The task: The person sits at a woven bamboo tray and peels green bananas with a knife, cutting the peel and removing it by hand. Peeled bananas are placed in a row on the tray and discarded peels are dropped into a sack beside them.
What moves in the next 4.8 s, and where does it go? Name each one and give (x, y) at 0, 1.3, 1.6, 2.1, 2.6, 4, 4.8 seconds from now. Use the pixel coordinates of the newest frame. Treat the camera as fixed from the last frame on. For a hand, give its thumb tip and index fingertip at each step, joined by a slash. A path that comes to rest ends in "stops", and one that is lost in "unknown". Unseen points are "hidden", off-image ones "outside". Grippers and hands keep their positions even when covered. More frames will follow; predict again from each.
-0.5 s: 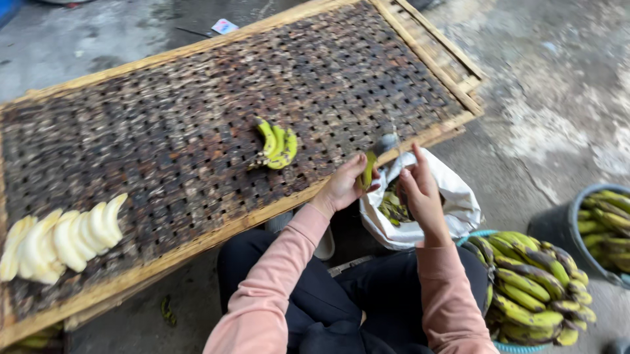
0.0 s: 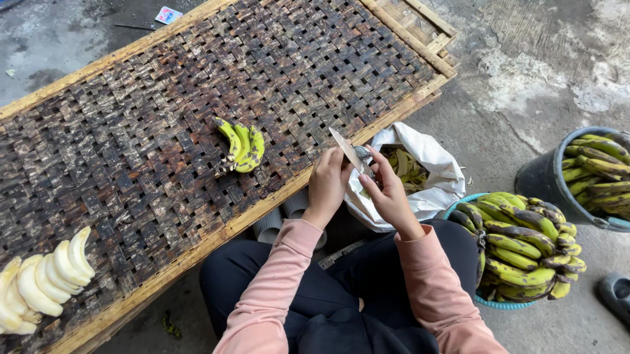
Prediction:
kitchen knife: (350, 154) hidden (349, 161) (385, 152) (400, 155) (391, 145) (420, 135)
single small banana: (346, 162) (334, 144) (352, 167) (355, 158) (326, 141) (354, 162) (372, 187)
left hand: (350, 164)/(344, 146) (346, 154)/(341, 142) (356, 171)/(355, 151) (358, 161)/(360, 146) (327, 143)/(328, 135) (351, 161)/(354, 160) (366, 179)/(377, 179)
right hand: (361, 179)/(367, 149) (390, 171)/(395, 145) (359, 180)/(371, 143) (398, 152)/(377, 162) (401, 156)/(392, 153) (372, 182)/(380, 163) (399, 159)/(402, 158)

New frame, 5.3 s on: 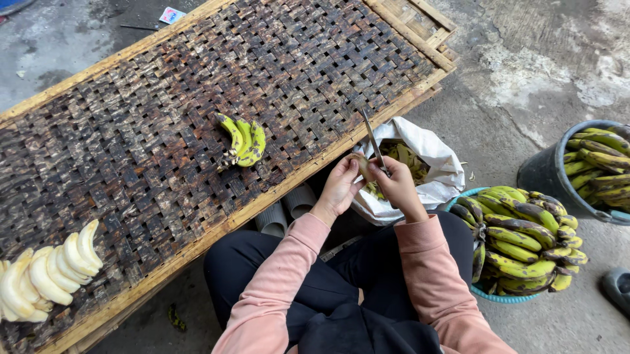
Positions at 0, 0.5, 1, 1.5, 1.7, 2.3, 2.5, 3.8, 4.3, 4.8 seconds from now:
kitchen knife: (373, 143) (371, 148) (433, 133) (378, 149) (386, 145) (390, 153) (404, 146) (364, 156) (303, 194) (312, 181)
single small banana: (363, 167) (356, 170) (351, 163) (367, 173) (363, 179) (309, 163) (307, 163) (297, 161) (308, 160) (308, 161)
left hand: (354, 161)/(362, 156) (363, 167)/(363, 164) (347, 159)/(353, 146) (361, 165)/(372, 155) (362, 165)/(374, 157) (285, 148)/(299, 144) (282, 151)/(296, 146) (270, 150)/(281, 144) (279, 146)/(294, 141) (279, 147)/(294, 140)
right hand: (372, 166)/(370, 166) (369, 169)/(369, 170) (408, 155)/(407, 159) (368, 167)/(372, 161) (376, 166)/(376, 163) (392, 173)/(421, 151) (401, 164)/(419, 146) (356, 161)/(357, 165) (328, 197)/(329, 165) (333, 199)/(325, 173)

